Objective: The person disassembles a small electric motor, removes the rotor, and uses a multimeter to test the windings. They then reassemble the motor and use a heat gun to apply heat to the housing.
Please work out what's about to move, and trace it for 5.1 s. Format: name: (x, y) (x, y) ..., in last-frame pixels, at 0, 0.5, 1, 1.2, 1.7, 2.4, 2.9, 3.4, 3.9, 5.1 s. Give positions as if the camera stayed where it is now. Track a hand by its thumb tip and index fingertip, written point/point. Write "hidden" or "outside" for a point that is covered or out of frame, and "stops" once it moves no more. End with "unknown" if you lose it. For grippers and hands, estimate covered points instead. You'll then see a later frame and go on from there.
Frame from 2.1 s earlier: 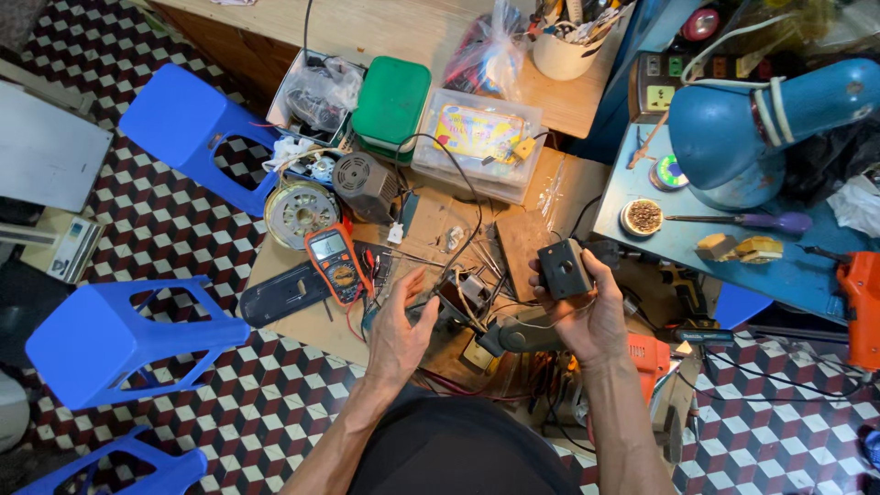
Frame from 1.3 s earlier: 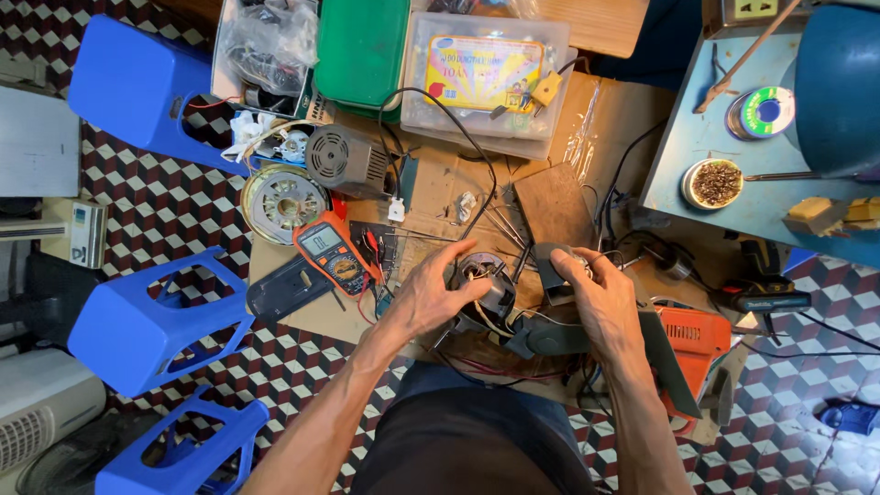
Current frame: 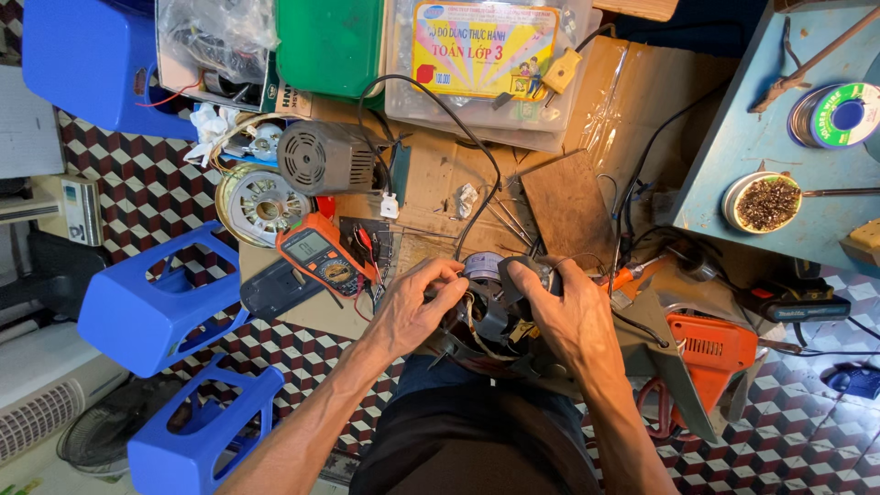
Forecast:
black gearbox housing with small silver motor: (529, 278) (502, 290) (482, 318) (466, 331) (469, 358) (491, 409) (502, 387) (499, 372) (418, 351) (355, 342)
fan motor assembly on gray stand: (487, 305) (501, 300) (509, 305) (501, 310) (491, 316) (467, 316) (494, 306) (516, 301) (483, 298) (453, 287)
left hand: (462, 285)/(458, 280) (446, 304)/(441, 288) (441, 324)/(457, 306) (454, 351)/(463, 312) (470, 392)/(481, 329) (466, 433)/(472, 371) (482, 410)/(490, 363) (479, 393)/(485, 330) (389, 369)/(412, 316) (135, 299)/(137, 285)
right hand: (518, 266)/(548, 265) (474, 279)/(519, 292) (457, 315)/(509, 326) (475, 321)/(505, 324) (485, 363)/(497, 329) outside outside (464, 493)/(464, 461) (372, 422)/(404, 394) (333, 365)/(364, 354)

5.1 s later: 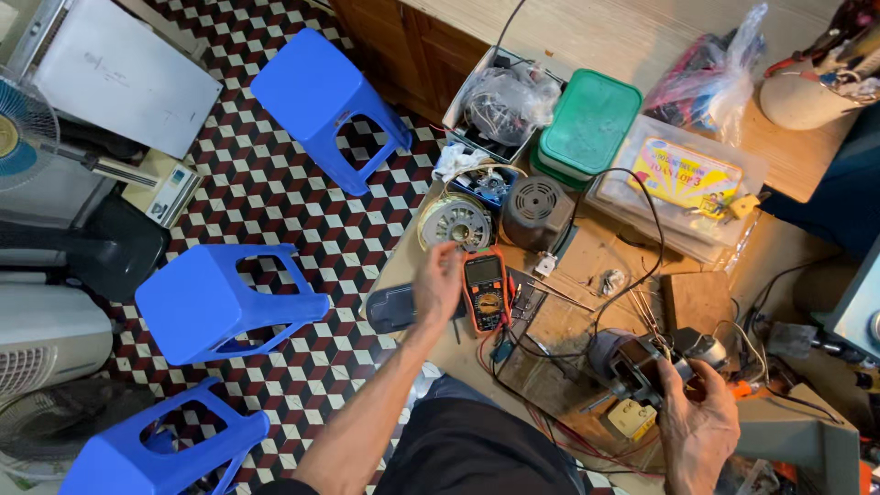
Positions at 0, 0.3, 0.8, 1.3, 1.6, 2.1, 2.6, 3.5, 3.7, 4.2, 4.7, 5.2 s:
black gearbox housing with small silver motor: (701, 349) (685, 339) (680, 333) stops
fan motor assembly on gray stand: (637, 367) (619, 356) (617, 351) stops
round gray vented motor cover: (458, 227) (454, 226) (455, 226) (451, 222) (407, 267) (408, 290) stops
orange multimeter: (485, 292) (485, 292) (485, 292) (485, 292) (485, 292) (483, 285) (518, 294) (511, 284) stops
left hand: (459, 256)/(452, 247) (424, 230)/(413, 214) (435, 221)/(422, 203) (432, 218)/(423, 211) (380, 263)/(374, 261) (462, 287)/(442, 269) (503, 295)/(497, 283) (418, 222)/(404, 211) (414, 224)/(412, 216) (421, 242)/(405, 230) (470, 247)/(468, 234) (468, 260)/(473, 250)
right hand: (668, 367)/(691, 368) (651, 358)/(677, 358) (647, 354)/(675, 357) (648, 355)/(676, 354) (649, 350)/(675, 352) (645, 348)/(676, 348) (650, 351)/(677, 351) stops

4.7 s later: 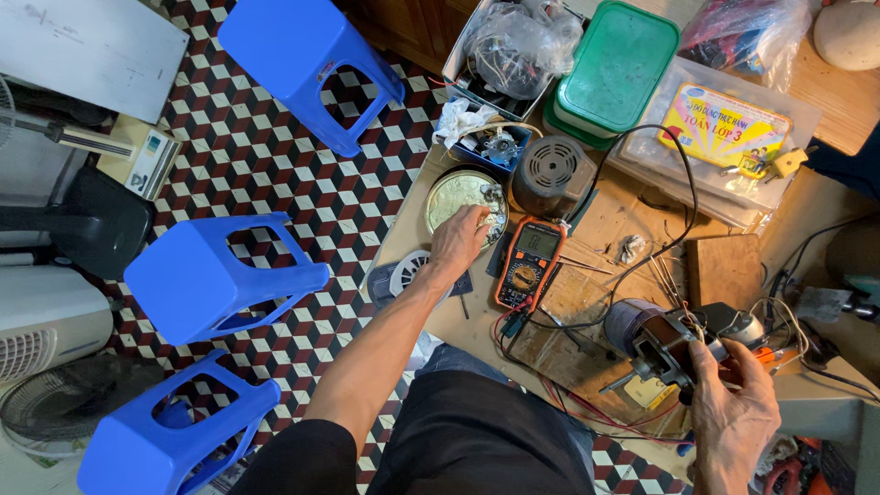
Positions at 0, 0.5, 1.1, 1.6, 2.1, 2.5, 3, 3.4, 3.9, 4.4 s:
left hand: (489, 228)/(486, 212) (486, 242)/(491, 230) (475, 233)/(471, 228) (468, 228)/(463, 223) (492, 246)/(488, 234) (491, 243)/(490, 229) (492, 236)/(489, 232) (494, 232)/(498, 226) (503, 238)/(503, 224) (492, 225)/(487, 221)

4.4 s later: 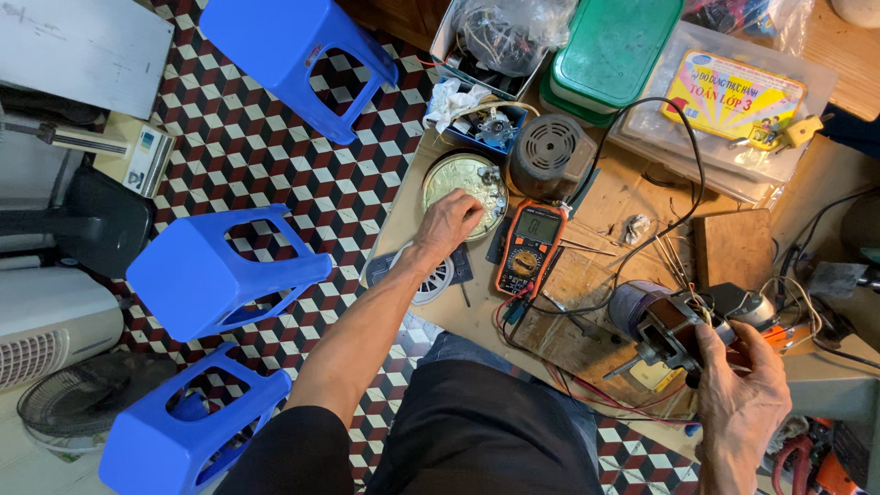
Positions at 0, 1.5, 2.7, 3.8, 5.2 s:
left hand: (482, 213)/(477, 209) (497, 213)/(492, 198) (468, 190)/(474, 190) (457, 187)/(463, 196) (490, 191)/(486, 192)

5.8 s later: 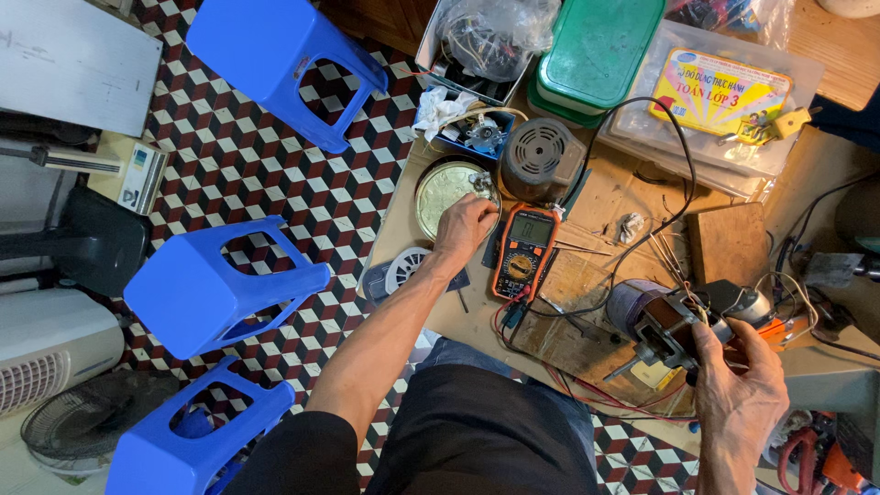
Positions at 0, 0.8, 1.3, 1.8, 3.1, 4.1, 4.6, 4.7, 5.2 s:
black gearbox housing with small silver motor: (736, 301) (749, 319) (809, 364) outside (850, 352) (836, 339) (836, 339) (836, 339) (830, 330)
fan motor assembly on gray stand: (657, 322) (670, 335) (729, 378) (843, 418) (855, 416) (850, 378) (877, 386) (877, 388) (854, 383)
small screws: hidden (525, 218) (702, 324) (788, 347) hidden hidden hidden hidden hidden
left hand: (495, 217)/(491, 210) (522, 214)/(522, 211) (750, 352)/(750, 355) outside outside/(852, 392) outside outside outside outside/(864, 320)
right hand: (700, 331)/(733, 327) (708, 344)/(737, 335) (785, 397)/(780, 371) outside/(860, 389) outside/(865, 390) (878, 389)/(854, 376) outside/(876, 385) stops

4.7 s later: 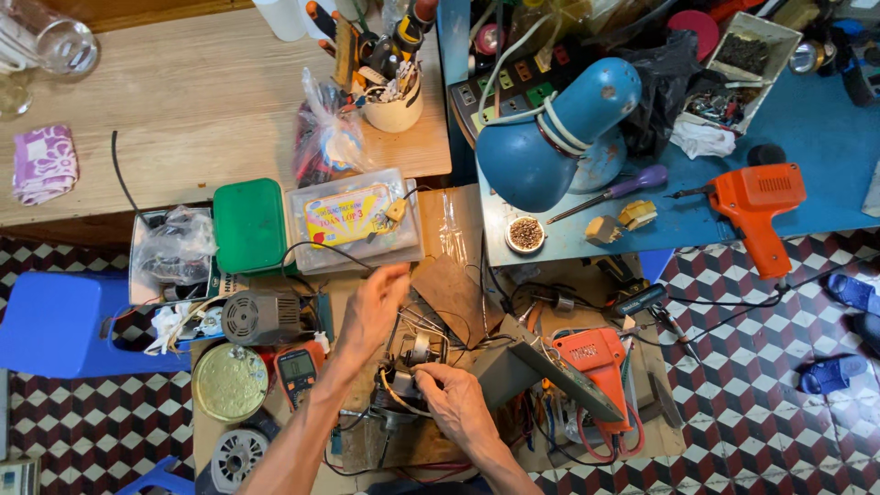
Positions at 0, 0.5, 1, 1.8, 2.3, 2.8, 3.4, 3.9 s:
black gearbox housing with small silver motor: (424, 348) (407, 347) (413, 353) (408, 341) (408, 331) (405, 331) stops
fan motor assembly on gray stand: (400, 386) (387, 391) (388, 398) (386, 367) (382, 353) (378, 356) (379, 364) (376, 368)
left hand: (402, 281)/(403, 270) (396, 346)/(400, 333) (391, 359)/(401, 339) (384, 341)/(392, 321) (383, 329)/(388, 312) (376, 328)/(386, 314) (376, 335)/(383, 319) (372, 338)/(381, 321)
right hand: (419, 374)/(412, 378) (406, 378)/(399, 379) (407, 389)/(402, 383) (408, 359)/(407, 347) (394, 342)/(394, 331) (390, 343)/(390, 332) (391, 351)/(390, 341) (388, 352)/(390, 346)

